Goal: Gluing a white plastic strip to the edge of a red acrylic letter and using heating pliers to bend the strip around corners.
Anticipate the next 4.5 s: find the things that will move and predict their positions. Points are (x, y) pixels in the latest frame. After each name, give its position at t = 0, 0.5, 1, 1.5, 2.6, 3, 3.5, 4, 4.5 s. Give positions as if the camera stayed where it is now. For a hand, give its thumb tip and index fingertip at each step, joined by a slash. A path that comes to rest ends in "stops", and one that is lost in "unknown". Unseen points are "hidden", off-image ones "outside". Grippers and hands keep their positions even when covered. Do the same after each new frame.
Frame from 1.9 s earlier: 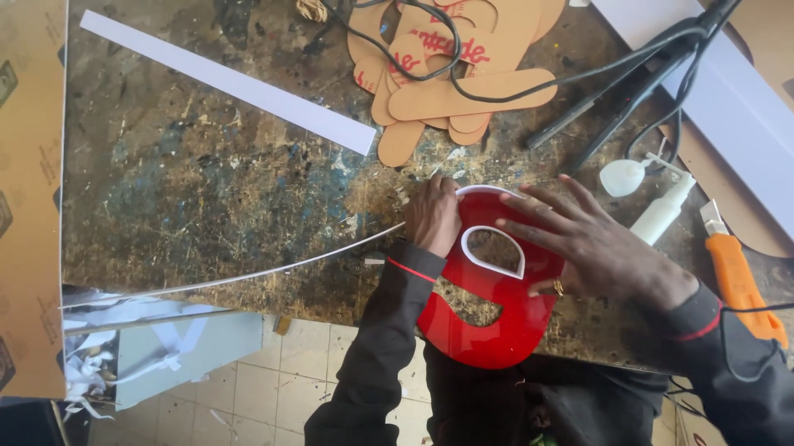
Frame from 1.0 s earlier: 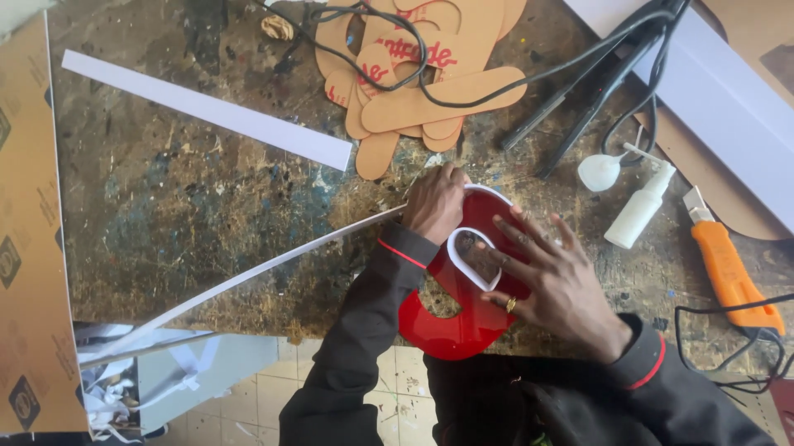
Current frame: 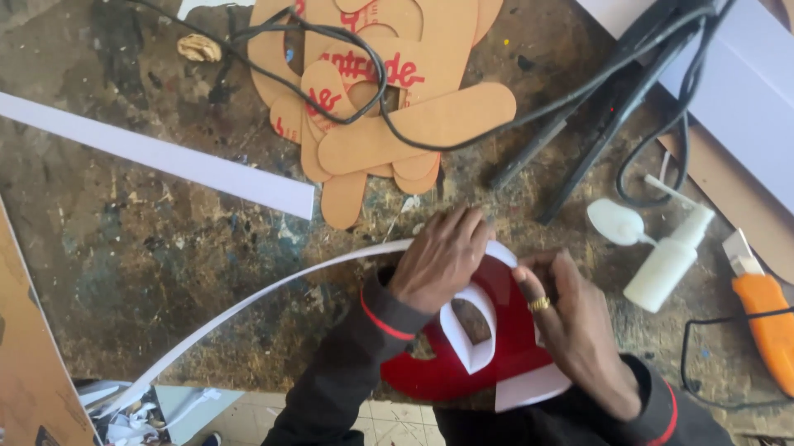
red acrylic letter: (502, 341) (508, 318) (507, 314) (507, 308) (502, 299) (501, 295) (501, 336) (506, 347) (509, 344)
long white plastic strip: (329, 263) (359, 250) (364, 242) (350, 244) (349, 269) (353, 268) (330, 289) (312, 296) (305, 293)
small white glue bottle: (617, 223) (617, 223) (617, 223) (617, 223) (617, 223) (617, 223) (617, 223) (617, 223) (585, 294)
left hand: (483, 232)/(485, 228) (483, 238)/(476, 248) (484, 234)/(482, 233) (439, 245)/(451, 231) (451, 224)/(456, 229) (446, 229)/(454, 231) (444, 237)/(449, 246) (448, 238)/(450, 237) (437, 236)/(448, 231)
right hand: (519, 273)/(527, 269) (518, 290)/(513, 259) (519, 298)/(516, 264) (519, 302)/(515, 263) (525, 295)/(518, 263) (522, 289)/(514, 258) (512, 275)/(508, 256) (540, 281)/(547, 282) (556, 308)/(590, 275)

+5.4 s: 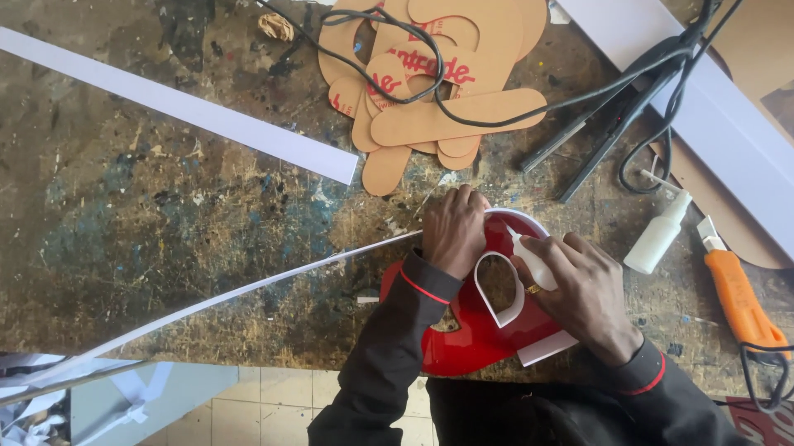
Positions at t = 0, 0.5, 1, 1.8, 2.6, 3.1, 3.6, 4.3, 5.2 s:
red acrylic letter: (499, 334) (497, 338) (491, 334) (494, 333) (508, 331) (508, 325) (507, 326) (507, 326) (515, 329)
small white glue bottle: (535, 263) (533, 261) (538, 263) (577, 302) (602, 207) stops
white spray bottle: (658, 238) (658, 238) (658, 238) (658, 238) (658, 238) (617, 285) (574, 302) (653, 272) (679, 274)
left hand: (483, 212)/(478, 212) (480, 213)/(478, 214) (474, 212)/(479, 213) (478, 212)/(478, 210) (479, 214)/(480, 210) (465, 212)/(477, 211) (468, 212)/(477, 210) (468, 212)/(475, 209) (477, 213)/(477, 209)
right hand: (516, 262)/(525, 243) (518, 257)/(527, 240) (517, 258)/(533, 244) (557, 300)/(577, 281) (630, 237)/(693, 225) (578, 298)/(604, 274) (558, 299)/(562, 317) (624, 273)/(662, 263) (570, 296)/(577, 301)

